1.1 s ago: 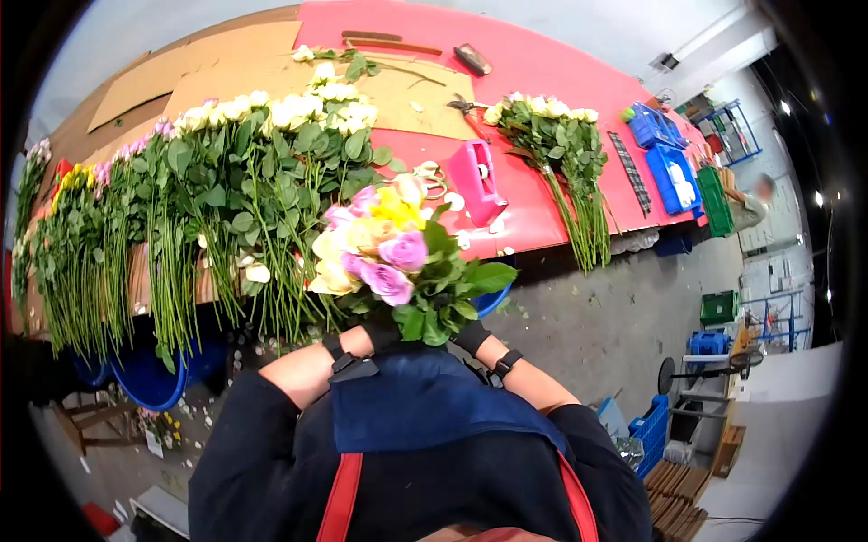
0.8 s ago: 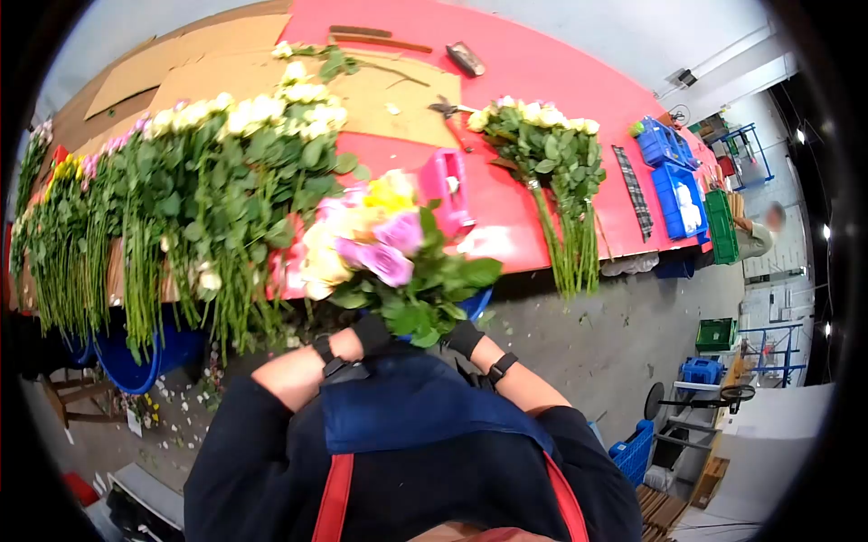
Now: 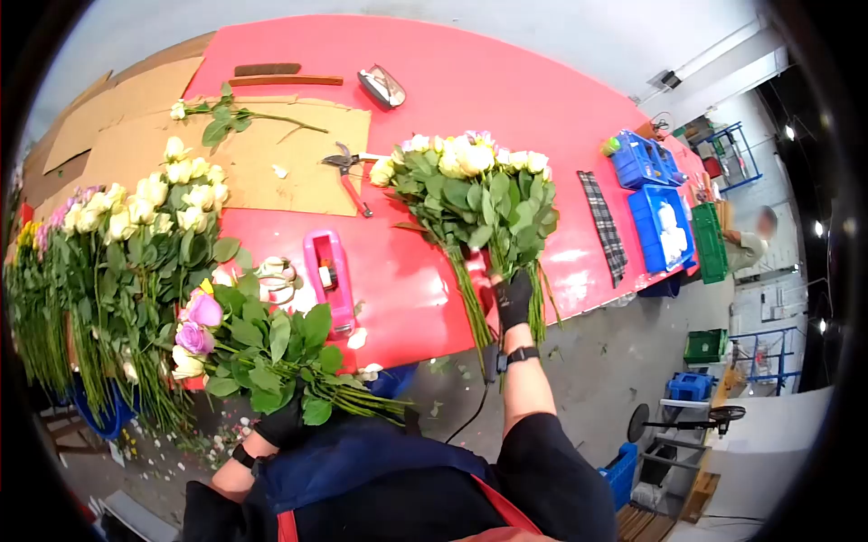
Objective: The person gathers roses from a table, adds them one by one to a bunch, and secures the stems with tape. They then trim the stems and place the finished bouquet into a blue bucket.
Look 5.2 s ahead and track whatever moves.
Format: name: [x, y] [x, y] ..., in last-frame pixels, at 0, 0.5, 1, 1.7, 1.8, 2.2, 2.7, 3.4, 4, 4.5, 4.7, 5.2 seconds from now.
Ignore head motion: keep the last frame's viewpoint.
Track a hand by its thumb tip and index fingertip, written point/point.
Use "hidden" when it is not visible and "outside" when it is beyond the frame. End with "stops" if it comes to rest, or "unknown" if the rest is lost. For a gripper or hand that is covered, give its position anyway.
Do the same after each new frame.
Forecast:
rose bouquet with large purple blooms: [258, 352] [275, 331] [275, 332] [296, 347] [286, 343] [317, 306] [273, 312] [255, 373] [257, 401] [244, 368] [239, 375] [280, 431]
cream, yellow and pink rose bouquet: [515, 217] [528, 248] [485, 267] [492, 226] stops
left hand: [317, 399]/[322, 378] [308, 371]/[321, 354] [312, 370]/[317, 353] [324, 394]/[328, 373] [323, 398]/[327, 377] [344, 394]/[350, 373] [314, 438]/[328, 424] [326, 380]/[318, 368] [358, 417]/[336, 396] [322, 367]/[305, 357] [320, 379]/[301, 368] [333, 420]/[314, 411]
right hand: [495, 277]/[507, 269] [513, 320]/[534, 311] [497, 330]/[510, 323] [484, 295]/[506, 278] [450, 321]/[468, 296] [353, 394]/[355, 374] [347, 398]/[337, 377] [337, 325]/[344, 326] [348, 361]/[349, 338] [334, 364]/[334, 371] [329, 378]/[325, 383] [341, 392]/[345, 353]

